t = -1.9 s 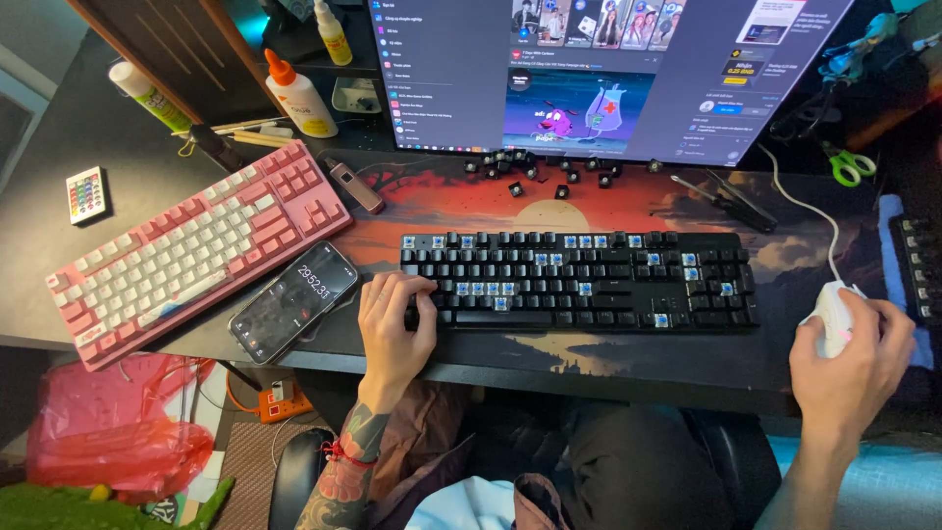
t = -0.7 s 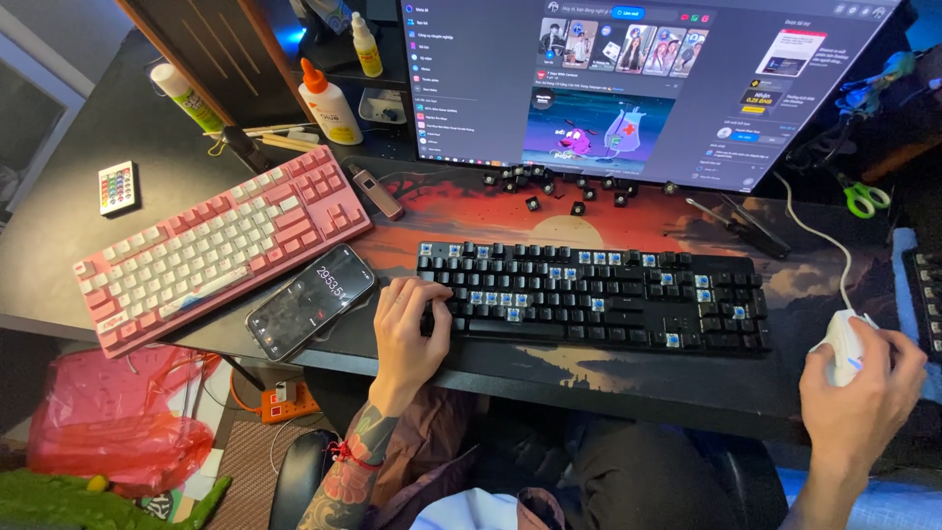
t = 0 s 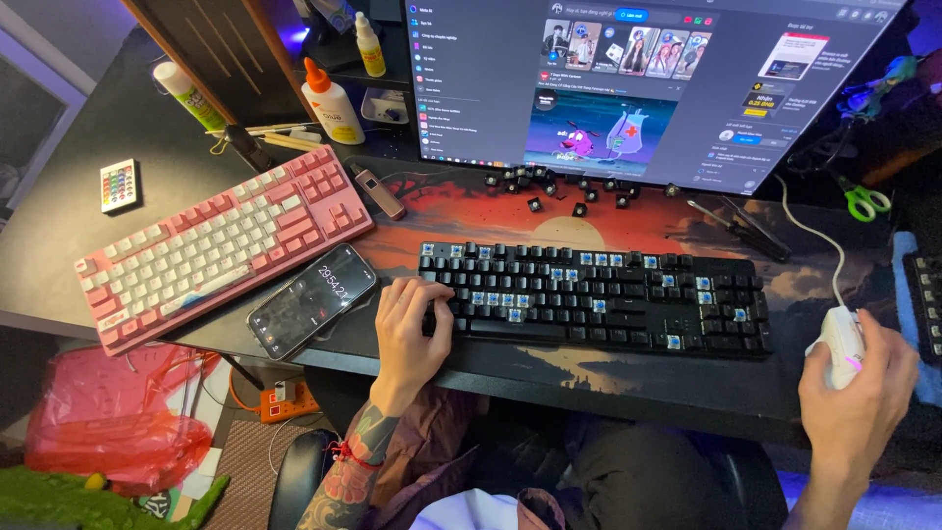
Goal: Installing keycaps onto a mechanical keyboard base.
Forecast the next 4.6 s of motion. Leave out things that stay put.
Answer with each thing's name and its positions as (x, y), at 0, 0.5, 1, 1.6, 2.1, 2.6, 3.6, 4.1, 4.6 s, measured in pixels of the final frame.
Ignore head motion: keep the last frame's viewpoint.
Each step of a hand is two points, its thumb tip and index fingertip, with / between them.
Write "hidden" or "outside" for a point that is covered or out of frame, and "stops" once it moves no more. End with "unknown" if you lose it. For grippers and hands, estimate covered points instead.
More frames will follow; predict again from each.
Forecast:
white wired mouse: (842, 346) (818, 342) (841, 342) (850, 352) (850, 352) (840, 329) (810, 340) (822, 341) (806, 341)
black keycap: hidden hidden hidden hidden (624, 202) (620, 230) stops
right hand: (828, 347)/(865, 314) (810, 350)/(823, 317) (828, 351)/(854, 319) (639, 220)/(636, 196) (617, 212)/(622, 199) (816, 313)/(848, 275) (805, 347)/(807, 310) (814, 347)/(823, 312) (803, 349)/(807, 314)

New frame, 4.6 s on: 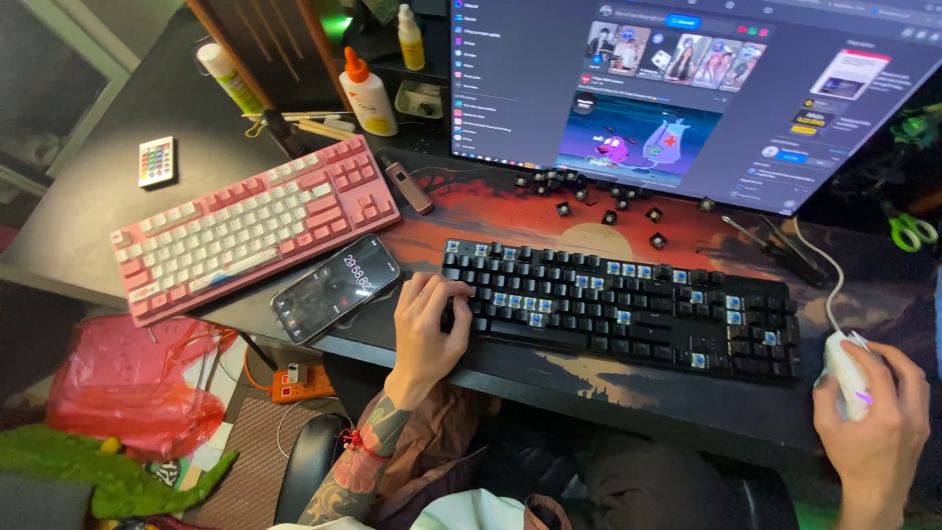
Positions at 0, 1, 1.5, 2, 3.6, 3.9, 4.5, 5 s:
white wired mouse: (846, 372) (849, 373) (867, 377) (871, 379) (874, 378) stops
right hand: (840, 380)/(848, 344) (842, 378)/(851, 343) (858, 383)/(868, 351) (861, 385)/(875, 353) (862, 379)/(879, 352) stops

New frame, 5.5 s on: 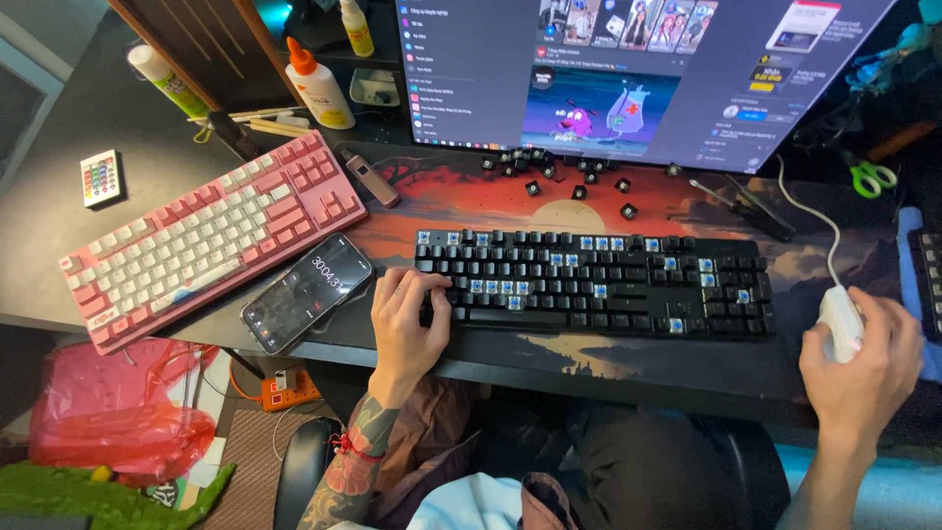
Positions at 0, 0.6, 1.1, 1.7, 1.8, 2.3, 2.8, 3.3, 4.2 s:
black keycap: (629, 212) (629, 208) (598, 225) (677, 238) (682, 239) (594, 239) (582, 238) hidden hidden
black keycap: hidden hidden hidden hidden hidden (548, 213) (544, 250) (596, 267) (696, 319)
left hand: (435, 288)/(445, 288) (440, 286)/(453, 288) (464, 257)/(470, 263) (526, 174)/(542, 166) (529, 180)/(543, 168) (542, 222)/(560, 205) (541, 264)/(553, 225) (597, 276)/(611, 219) (605, 217)/(628, 182)
right hand: (830, 330)/(852, 293) (604, 213)/(610, 192) (590, 240)/(595, 207) (673, 245)/(674, 231) (679, 245)/(672, 232) (599, 248)/(594, 231) (589, 251)/(587, 229) (604, 277)/(595, 252) (695, 334)/(685, 320)

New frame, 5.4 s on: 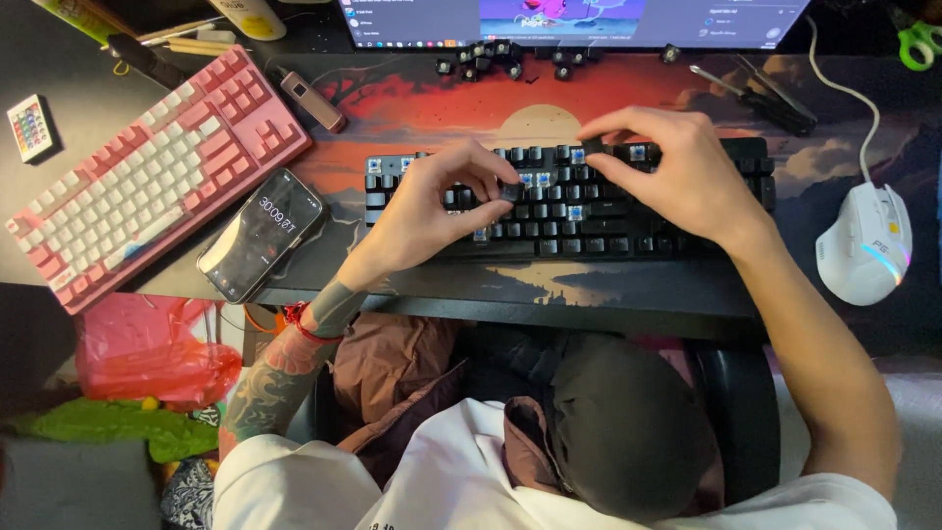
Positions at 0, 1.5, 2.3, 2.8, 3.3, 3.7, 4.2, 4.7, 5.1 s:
black keycap: hidden hidden hidden hidden hidden hidden (511, 104) (491, 163) (517, 162)
left hand: (508, 205)/(514, 183) (711, 144)/(730, 155) (705, 146)/(700, 152) (596, 73)/(616, 66) (472, 62)/(505, 63) (498, 60)/(507, 60) (512, 130)/(520, 97) (503, 191)/(511, 152) (521, 179)/(521, 144)
right hand: (590, 162)/(580, 135) (757, 212)/(781, 189) (724, 196)/(711, 166) (562, 190)/(563, 170) (529, 182)/(547, 166) (536, 178)/(545, 175) (529, 186)/(542, 171) (544, 183)/(553, 176) (529, 175)/(523, 148)

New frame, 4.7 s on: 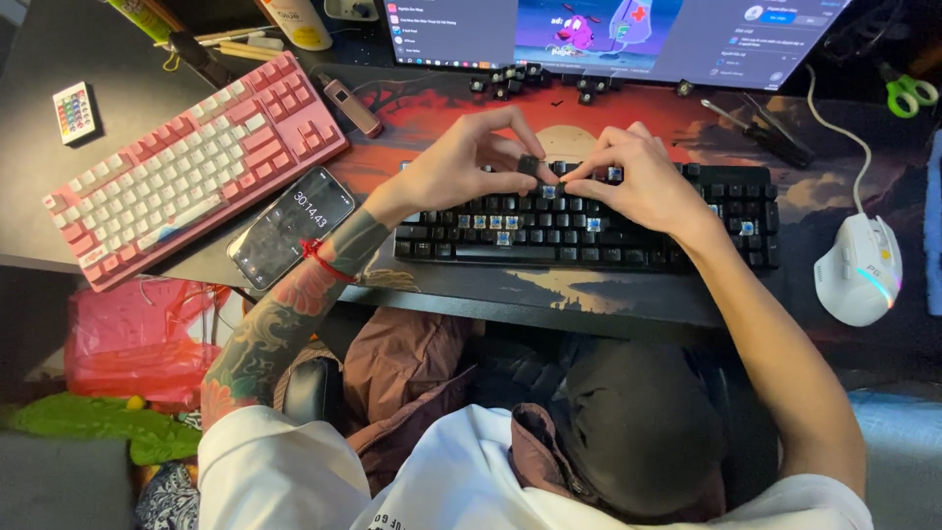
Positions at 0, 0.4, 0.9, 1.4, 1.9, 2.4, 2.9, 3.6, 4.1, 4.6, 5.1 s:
black keycap: (528, 166) (547, 170) (554, 172) hidden hidden hidden hidden hidden hidden hidden hidden
black keycap: hidden hidden hidden hidden (556, 150) (562, 176) (594, 166) (472, 163) (471, 163) (474, 162) hidden
black keycap: hidden hidden hidden hidden hidden hidden hidden hidden (483, 77) (468, 100) (452, 145)
left hand: (538, 193)/(548, 157) (548, 187)/(551, 155) (527, 172)/(560, 131) (510, 92)/(519, 75) (548, 151)/(563, 126) (555, 185)/(572, 160) (584, 175)/(604, 166) (482, 89)/(483, 65) (481, 90)/(488, 64) (467, 111)/(488, 73) (459, 159)/(457, 81)
right hand: (568, 193)/(577, 187) (558, 182)/(556, 157) (557, 181)/(559, 167) (549, 206)/(552, 190) (570, 178)/(572, 130) (558, 187)/(565, 168) (575, 189)/(599, 157) (466, 174)/(473, 157) (466, 173)/(473, 164) (469, 175)/(476, 162) (454, 164)/(453, 138)

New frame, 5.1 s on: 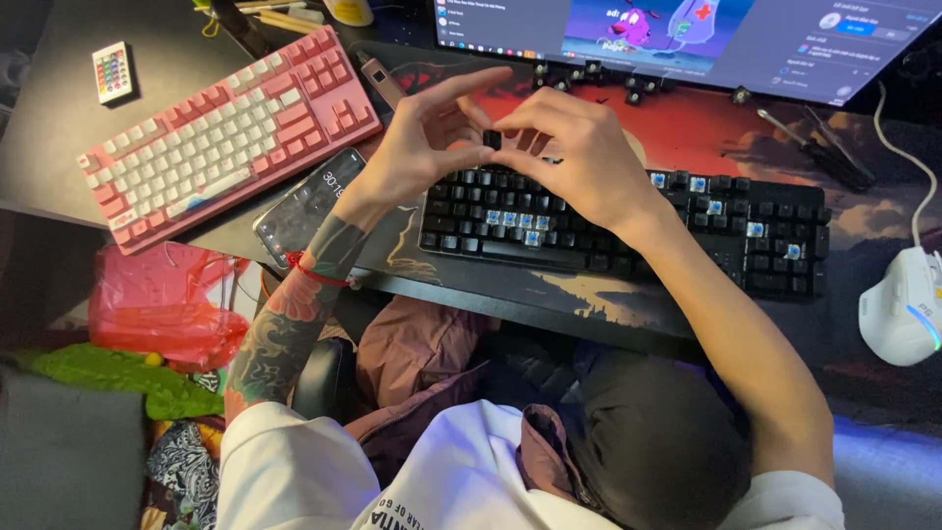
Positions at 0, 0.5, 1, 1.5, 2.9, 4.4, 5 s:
black keycap: (492, 140) (520, 171) (526, 220) hidden hidden hidden hidden
black keycap: hidden hidden hidden hidden (516, 138) (493, 155) (471, 158)
left hand: (497, 154)/(504, 72) (514, 187)/(525, 88) (509, 117)/(516, 102) (514, 115)/(529, 76) (515, 149)/(526, 134) (446, 163)/(454, 146) (462, 194)/(458, 174)
right hand: (492, 160)/(494, 132) (517, 192)/(517, 174) (526, 231)/(524, 216) (530, 230)/(532, 221) (552, 161)/(564, 146) (500, 162)/(490, 145) (469, 163)/(469, 152)

